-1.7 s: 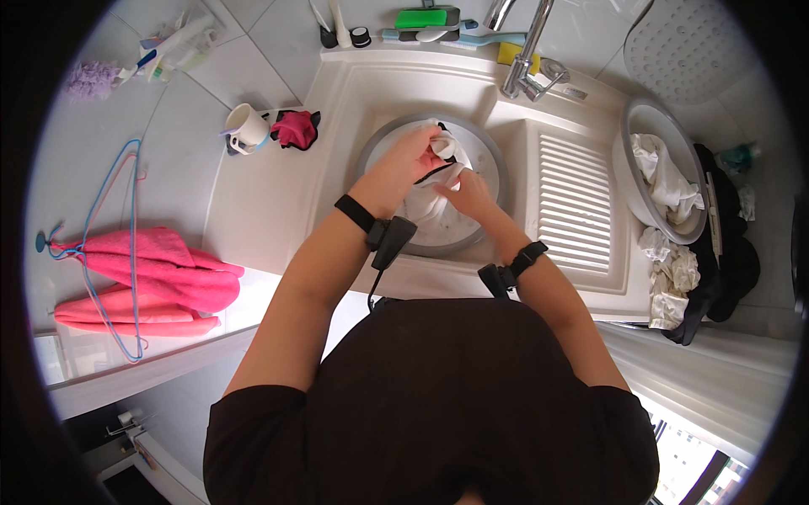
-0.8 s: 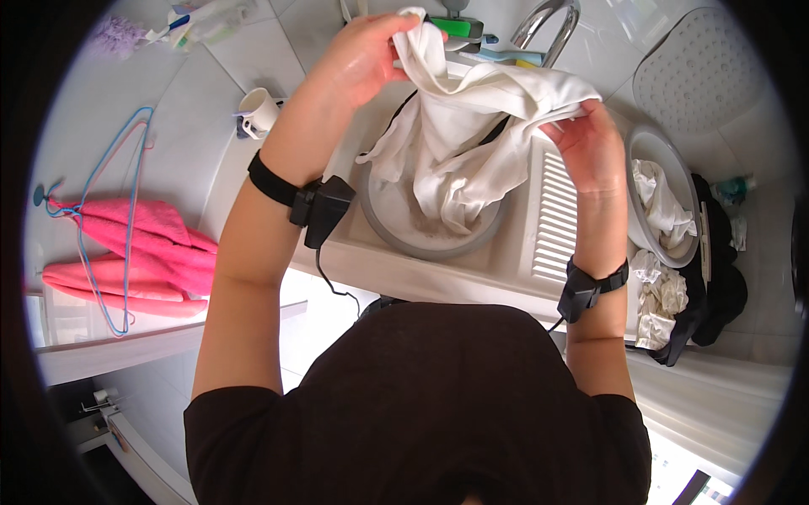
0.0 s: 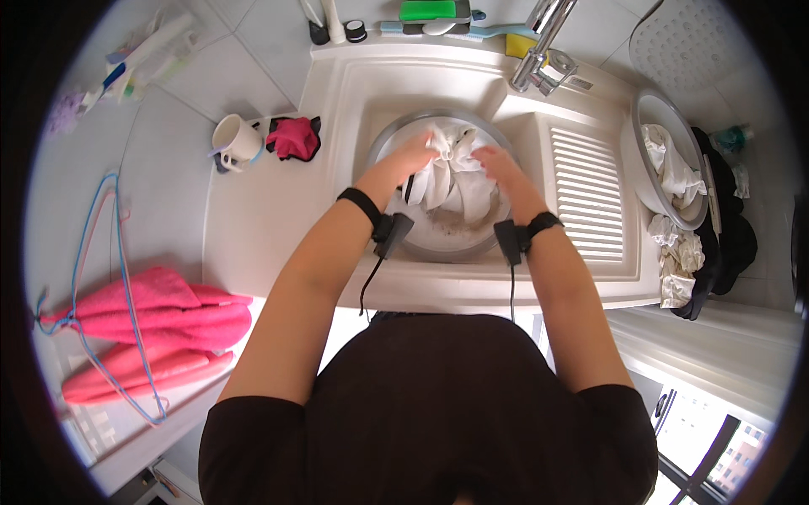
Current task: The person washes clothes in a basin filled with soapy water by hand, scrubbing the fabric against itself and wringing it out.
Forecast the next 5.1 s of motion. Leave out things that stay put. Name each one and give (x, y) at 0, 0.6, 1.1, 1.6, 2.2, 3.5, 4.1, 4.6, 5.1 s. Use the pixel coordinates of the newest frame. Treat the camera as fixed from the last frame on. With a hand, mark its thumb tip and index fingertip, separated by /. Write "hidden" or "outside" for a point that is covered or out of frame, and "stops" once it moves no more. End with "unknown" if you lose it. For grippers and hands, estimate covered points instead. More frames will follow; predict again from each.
white garment with black trim: (451, 170) (446, 169) (443, 176) (466, 169) (480, 151) (410, 167) (434, 166) (422, 166) (438, 179)
left hand: (438, 153)/(442, 147) (411, 203)/(404, 186) (401, 166)/(408, 161) (438, 158)/(463, 168) (413, 154)/(483, 138) (440, 169)/(449, 169) (437, 167)/(449, 164) (436, 169)/(448, 170) (418, 160)/(443, 174)
right hand: (478, 151)/(475, 151) (474, 209)/(474, 190) (501, 168)/(493, 152) (468, 183)/(470, 162) (504, 138)/(491, 121) (476, 213)/(474, 207) (433, 179)/(446, 163) (437, 165)/(444, 173) (470, 214)/(460, 176)

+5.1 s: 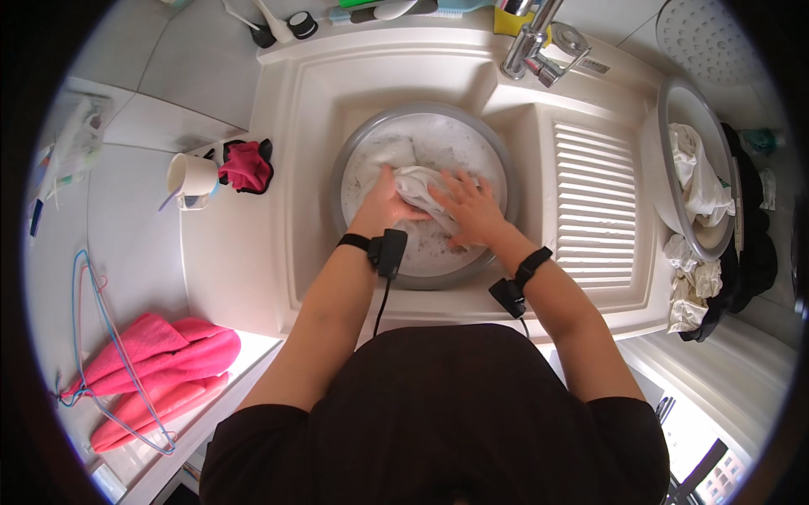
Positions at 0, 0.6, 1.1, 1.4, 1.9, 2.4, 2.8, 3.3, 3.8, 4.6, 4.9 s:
white garment with black trim: (415, 184) (418, 179) (433, 195) (425, 189) (425, 175) (420, 180) (401, 181) (417, 196) (419, 183) (414, 189) (432, 177)
left hand: (391, 163)/(423, 175) (405, 162)/(423, 167) (416, 163)/(425, 166) (412, 169)/(424, 167) (414, 172)/(423, 175) (407, 170)/(424, 161) (426, 196)/(432, 189) (407, 174)/(421, 176) (405, 165)/(421, 164) (409, 159)/(421, 160) (420, 171)/(425, 163)
right hand: (454, 224)/(439, 183) (458, 205)/(448, 199) (462, 189)/(449, 174) (452, 187)/(450, 168) (453, 205)/(450, 198) (401, 206)/(402, 188) (412, 190)/(419, 182) (445, 211)/(444, 195) (416, 199)/(409, 188) (421, 172)/(418, 190) (472, 133)/(466, 146)

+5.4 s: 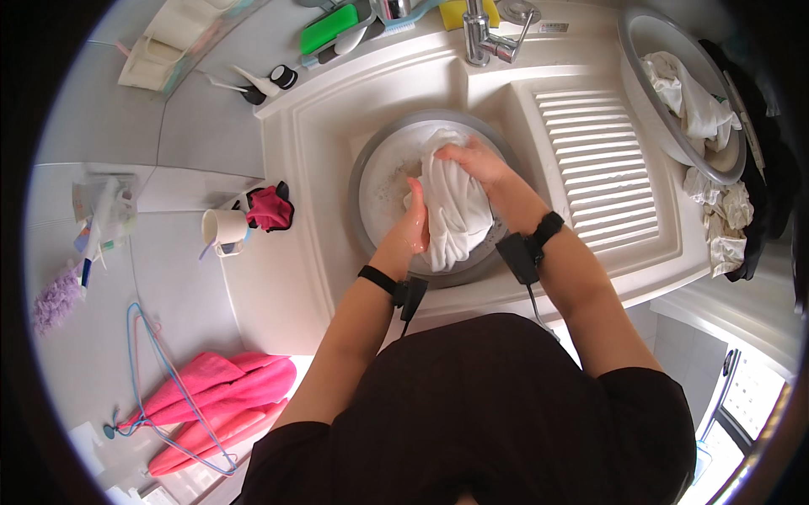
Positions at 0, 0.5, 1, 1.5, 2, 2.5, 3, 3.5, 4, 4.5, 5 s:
white garment with black trim: (453, 205) (437, 195) (431, 195) (424, 182) (420, 182) (431, 189) (448, 203) (430, 188) (429, 181) (448, 210) (446, 203)
left hand: (412, 176)/(455, 184) (384, 170)/(417, 162) (419, 171)/(438, 176) (408, 163)/(433, 162) (408, 180)/(426, 176) (405, 168)/(418, 164) (428, 174)/(435, 174) (408, 173)/(428, 169) (412, 172)/(436, 169) (395, 169)/(456, 174) (392, 171)/(415, 163)
right hand: (440, 153)/(446, 144) (463, 153)/(469, 149) (445, 222)/(447, 180) (428, 214)/(430, 192) (413, 209)/(423, 202) (441, 200)/(455, 176) (462, 220)/(459, 204) (414, 219)/(417, 196) (415, 206)/(425, 205) (431, 189)/(444, 164) (482, 207)/(457, 177)

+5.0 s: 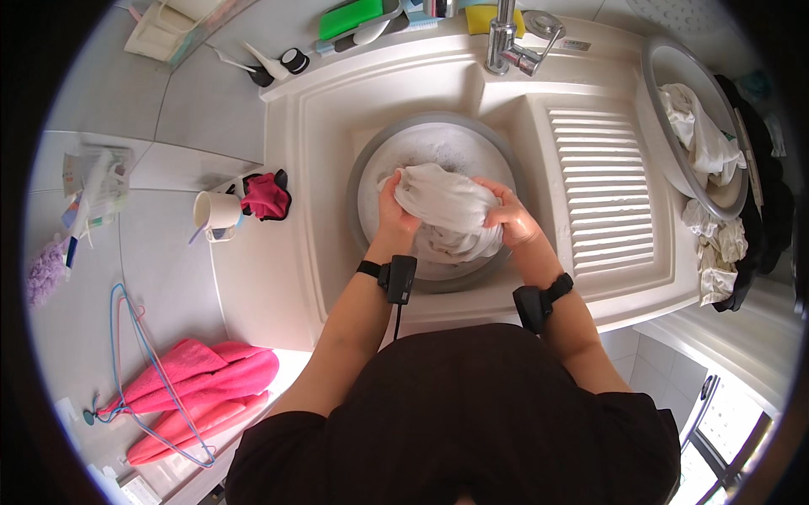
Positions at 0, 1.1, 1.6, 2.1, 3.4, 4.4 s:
white garment with black trim: (447, 208) (447, 187) (458, 196) (441, 197) (434, 190) (439, 194)
left hand: (396, 171)/(419, 164) (410, 167)/(435, 165) (451, 190)/(455, 168) (411, 184)/(404, 154) (421, 174)/(437, 167) (394, 159)/(391, 155)
right hand: (486, 217)/(463, 184) (416, 217)/(419, 205) (411, 200)/(419, 193) (457, 196)/(459, 156) (423, 198)/(439, 166) (459, 166)/(465, 150)

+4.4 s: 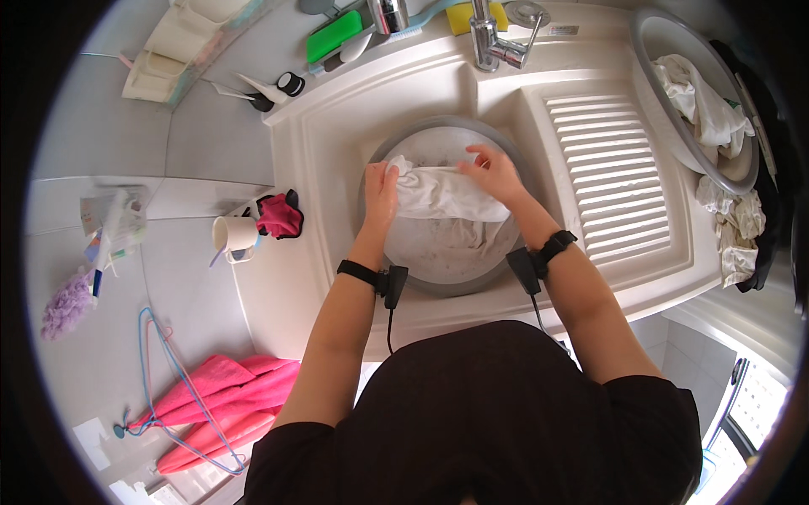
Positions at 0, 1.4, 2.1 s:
white garment with black trim: (445, 199) (434, 205) (428, 203)
left hand: (397, 170)/(395, 166) (411, 180)/(426, 175) (407, 172)/(420, 175)
right hand: (460, 170)/(465, 152) (428, 211)/(431, 186) (402, 204)/(413, 190)

